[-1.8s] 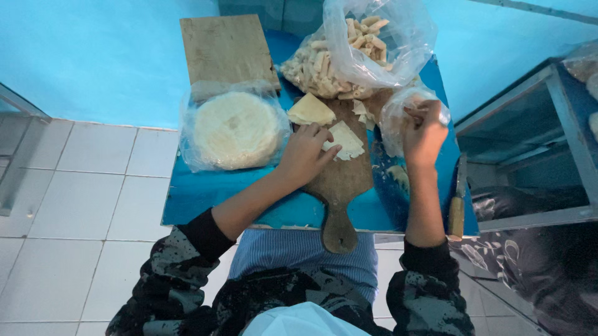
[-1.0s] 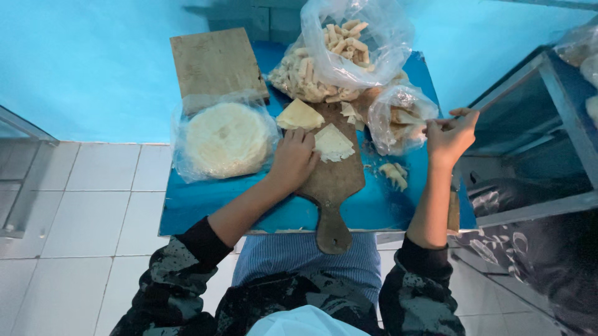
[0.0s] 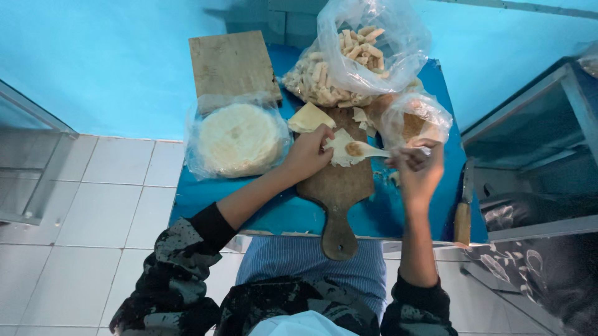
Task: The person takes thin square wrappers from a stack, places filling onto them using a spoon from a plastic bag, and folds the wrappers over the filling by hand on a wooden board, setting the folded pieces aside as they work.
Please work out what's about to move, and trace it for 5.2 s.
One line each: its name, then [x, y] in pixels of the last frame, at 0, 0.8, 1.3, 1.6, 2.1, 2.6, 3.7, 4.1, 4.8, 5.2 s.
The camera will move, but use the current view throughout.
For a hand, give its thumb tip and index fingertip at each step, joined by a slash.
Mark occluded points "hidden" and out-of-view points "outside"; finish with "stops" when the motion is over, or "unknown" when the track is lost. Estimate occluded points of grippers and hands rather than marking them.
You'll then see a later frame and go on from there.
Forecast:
white plastic spoon: [367, 150] [351, 157] [446, 136] [426, 186] stops
left hand: [332, 150]/[330, 136] [334, 149]/[335, 141] [340, 155]/[340, 149] [343, 158]/[342, 154] [345, 157]/[344, 151] [343, 161]/[342, 156] [339, 167]/[340, 164] [339, 159]/[340, 157] stops
right hand: [397, 153]/[417, 146] [370, 177]/[372, 175] [469, 148]/[488, 136] [371, 162]/[382, 141] [359, 156]/[367, 134] [353, 169]/[356, 142] [354, 163]/[355, 143] stops

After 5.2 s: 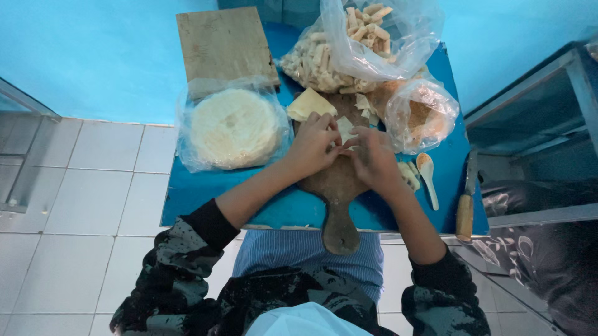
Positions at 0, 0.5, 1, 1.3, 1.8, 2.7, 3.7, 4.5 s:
white plastic spoon: [427, 176] [427, 176] [427, 176] [427, 176] [427, 176] [427, 176] [420, 109] [440, 120]
thin pale pastry wrapper: hidden hidden hidden [336, 133] [340, 131] [350, 133] stops
left hand: [338, 150]/[336, 146] [339, 152]/[337, 146] [333, 140]/[337, 133] [334, 135]/[338, 119] [348, 137]/[340, 103] [348, 132]/[345, 113] [338, 143]/[329, 129] [333, 130]/[334, 121]
right hand: [352, 152]/[354, 131] [349, 152]/[351, 132] [351, 146]/[348, 131] [350, 137]/[346, 114] [357, 134]/[368, 104] [439, 178]/[450, 164] [427, 113]/[439, 104] [470, 125]/[490, 123]

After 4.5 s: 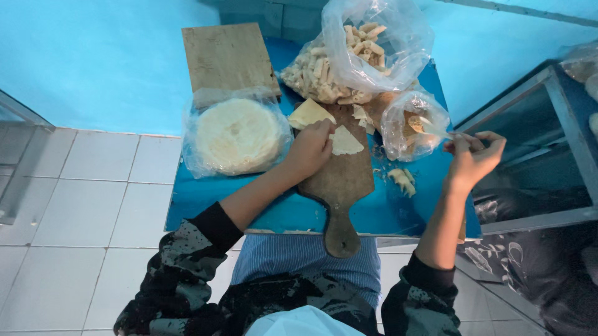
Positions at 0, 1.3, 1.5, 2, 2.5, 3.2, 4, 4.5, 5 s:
white plastic spoon: [432, 130] [424, 131] [425, 129] [420, 132] [419, 132] [409, 135] [349, 140] [413, 126] hidden
left hand: [330, 140]/[331, 131] [325, 143]/[326, 129] [325, 142]/[326, 130] [327, 141]/[330, 128] [324, 141]/[324, 127] [325, 139]/[321, 134] [329, 136]/[325, 131] [333, 133]/[334, 132] [335, 149]/[338, 145]
right hand: [459, 136]/[478, 133] [449, 135]/[465, 134] [452, 133]/[467, 133] [443, 135]/[459, 133] [433, 132]/[444, 130] [433, 139]/[450, 137] [377, 149]/[383, 146] [438, 138]/[458, 132] [371, 145]/[375, 134]

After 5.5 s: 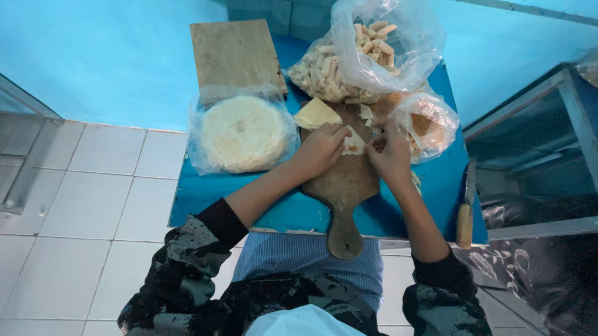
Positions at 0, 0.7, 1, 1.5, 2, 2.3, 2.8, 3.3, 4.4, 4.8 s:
thin pale pastry wrapper: [353, 142] [354, 141] [350, 140] [350, 138] [348, 134] [347, 136] [343, 136] [343, 138] [341, 133] [339, 131]
left hand: [343, 146]/[348, 136] [344, 149]/[344, 145] [342, 147]/[348, 136] [342, 152]/[343, 145] [345, 148]/[342, 143] [340, 154]/[339, 145] [334, 139]/[335, 140] [334, 149]/[334, 144] [334, 140]/[336, 134] [333, 136]/[340, 127]
right hand: [368, 147]/[375, 126] [370, 144]/[378, 124] [355, 146]/[371, 121] [356, 154]/[357, 133] [350, 154]/[358, 127] [352, 144]/[359, 123] [350, 144]/[352, 119] [348, 148]/[345, 128] [351, 142]/[347, 118] [347, 139]/[346, 115]

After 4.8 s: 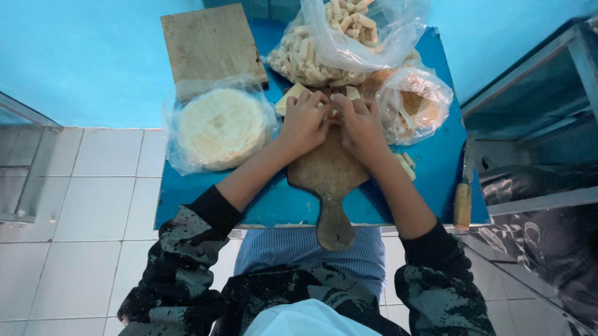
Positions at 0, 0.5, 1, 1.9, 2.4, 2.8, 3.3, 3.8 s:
thin pale pastry wrapper: hidden hidden [317, 110] [314, 108] [316, 107] [310, 106] [320, 134] [335, 131]
left hand: [326, 122]/[333, 111] [325, 117]/[327, 113] [312, 95]/[315, 86] [315, 105]/[312, 103] [317, 103]/[314, 103] [312, 88]/[309, 88] [333, 112]/[332, 108] [318, 128]/[324, 127]
right hand: [340, 123]/[336, 98] [339, 125]/[337, 101] [343, 111]/[347, 76] [341, 113]/[338, 96] [342, 114]/[339, 95] [334, 118]/[328, 103] [345, 122]/[353, 85] [359, 130]/[352, 116]

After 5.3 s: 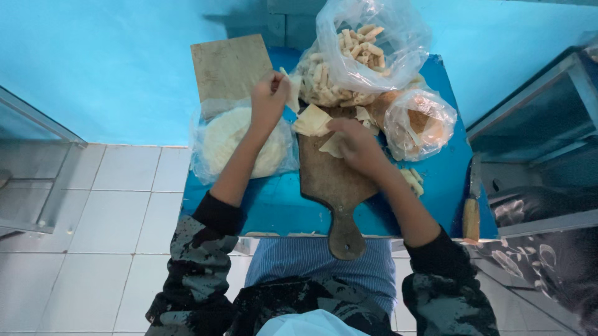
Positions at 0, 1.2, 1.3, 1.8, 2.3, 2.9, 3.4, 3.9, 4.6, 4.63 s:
thin pale pastry wrapper: [292, 91] [342, 147] stops
thin pale pastry wrapper: hidden hidden hidden [313, 118] [329, 141] [346, 147] [347, 174] [341, 175] stops
left hand: [287, 76]/[286, 79] [318, 151]/[325, 151] [321, 130]/[323, 127] [307, 103]/[304, 104] [331, 132]/[334, 127] [332, 156]/[334, 152] [325, 178]/[335, 175] [318, 124]/[316, 122] [312, 135]/[310, 126] [312, 134]/[310, 127]
right hand: [343, 142]/[330, 124] [371, 153]/[354, 140] [369, 142]/[357, 128] [348, 145]/[333, 116] [343, 143]/[346, 107] [365, 155]/[356, 132] [367, 167]/[354, 152] [354, 159]/[345, 143] [361, 144]/[354, 130] [359, 144]/[353, 130]

